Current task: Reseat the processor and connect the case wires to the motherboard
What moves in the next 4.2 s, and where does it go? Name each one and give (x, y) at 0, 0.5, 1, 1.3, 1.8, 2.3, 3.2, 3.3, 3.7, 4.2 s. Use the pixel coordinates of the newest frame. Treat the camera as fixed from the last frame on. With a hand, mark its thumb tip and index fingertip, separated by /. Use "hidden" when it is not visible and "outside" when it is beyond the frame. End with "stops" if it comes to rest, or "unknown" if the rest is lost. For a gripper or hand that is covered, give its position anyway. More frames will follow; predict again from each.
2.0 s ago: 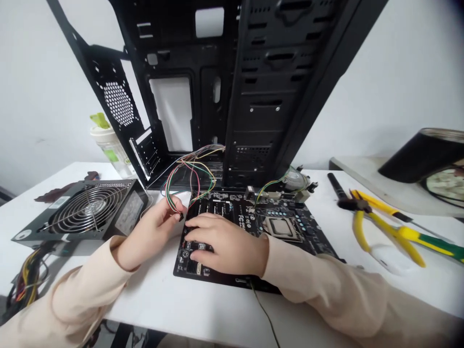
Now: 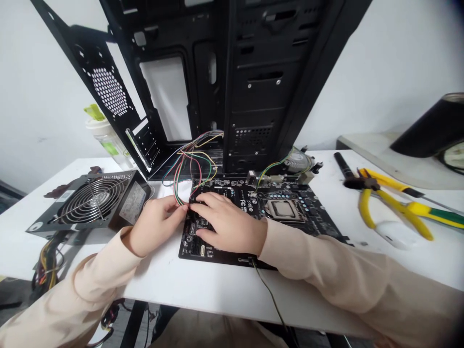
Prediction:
left hand: (186, 206)/(184, 216) (188, 204)/(186, 209) (187, 205)/(177, 218) (187, 207)/(177, 219) (188, 206)/(180, 217) (186, 208)/(180, 217) (173, 216)/(176, 218) (168, 213)/(172, 212) (178, 219)/(177, 219) (171, 216)/(170, 209)
right hand: (197, 230)/(189, 212) (197, 225)/(188, 212) (195, 226)/(188, 214) (197, 224)/(190, 216) (197, 224)/(192, 216) (195, 224)/(192, 216) (204, 220)/(182, 201) (205, 220)/(183, 201) (203, 222)/(184, 203) (201, 221)/(185, 205)

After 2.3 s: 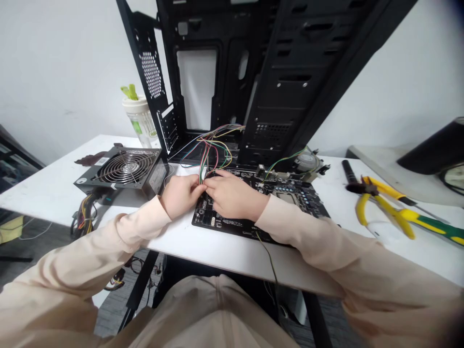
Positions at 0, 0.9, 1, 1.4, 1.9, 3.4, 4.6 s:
left hand: (203, 186)/(196, 193) (191, 192)/(192, 195) (187, 188)/(189, 189) (196, 194)/(194, 194) (193, 188)/(192, 183) (199, 198)/(198, 200) (202, 201)/(199, 204)
right hand: (210, 200)/(206, 195) (219, 198)/(201, 180) (219, 198)/(201, 180) (217, 200)/(201, 182) (216, 198)/(202, 183) (215, 199)/(204, 188) (214, 199)/(204, 188)

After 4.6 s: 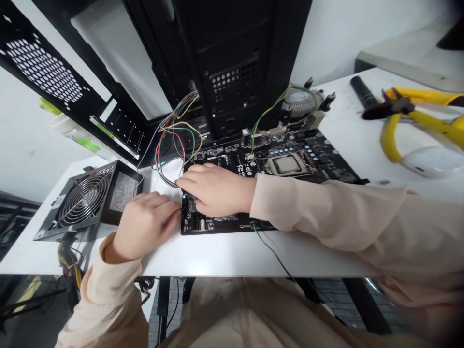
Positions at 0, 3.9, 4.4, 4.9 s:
power supply with fan grille: (88, 201) hidden (111, 226) (111, 226)
green and yellow screwdriver: hidden outside (305, 118) (134, 117)
right hand: (194, 199)/(180, 189) outside unknown

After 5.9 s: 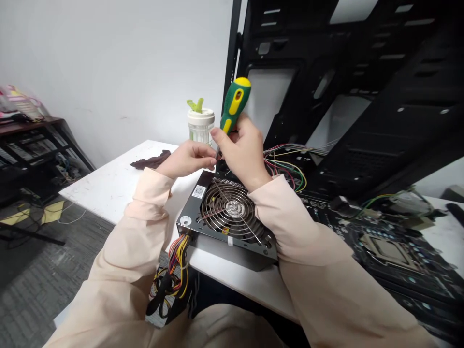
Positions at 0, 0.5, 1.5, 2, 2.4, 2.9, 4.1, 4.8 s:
green and yellow screwdriver: (232, 109) (222, 113) (219, 115) (222, 115) (230, 119) (235, 121) (232, 120) (228, 116)
left hand: (218, 166)/(218, 164) (213, 166)/(212, 168) (211, 166)/(210, 169) (211, 167)/(210, 170) (213, 166)/(209, 170) (215, 166)/(213, 168) (215, 166)/(210, 169) (212, 166)/(209, 168)
right hand: (208, 127)/(221, 130) (207, 132)/(214, 131) (204, 135)/(213, 133) (208, 137)/(214, 137) (212, 130)/(224, 136) (217, 131)/(225, 134) (214, 132)/(224, 130) (213, 135)/(216, 127)

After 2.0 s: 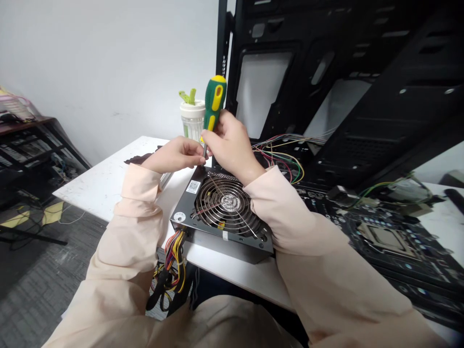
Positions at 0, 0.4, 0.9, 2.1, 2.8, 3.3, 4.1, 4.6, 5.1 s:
green and yellow screwdriver: (213, 106) (222, 110) (229, 113) (226, 111) (221, 107) (212, 106) (213, 108) (214, 109) (209, 110)
right hand: (201, 130)/(206, 130) (205, 123)/(217, 129) (210, 124)/(219, 126) (207, 125)/(218, 123) (206, 128)/(209, 120) (203, 132)/(198, 111) unknown

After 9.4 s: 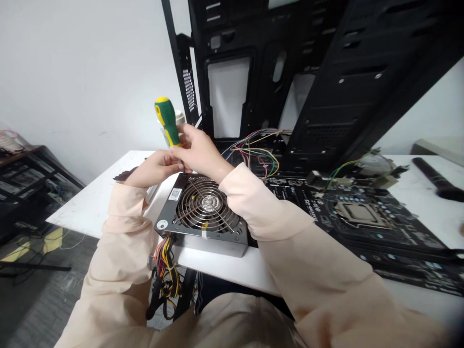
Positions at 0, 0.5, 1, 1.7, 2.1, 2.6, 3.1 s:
left hand: (193, 170)/(187, 173) (190, 167)/(183, 166) (194, 167)/(189, 161) (193, 168)/(187, 171) (195, 167)/(191, 167) (191, 168)/(185, 169) (194, 169)/(187, 170)
right hand: (171, 149)/(166, 134) (172, 151)/(171, 135) (175, 148)/(170, 134) (172, 149)/(169, 132) (174, 149)/(171, 136) (172, 151)/(175, 142) (174, 149)/(173, 136)

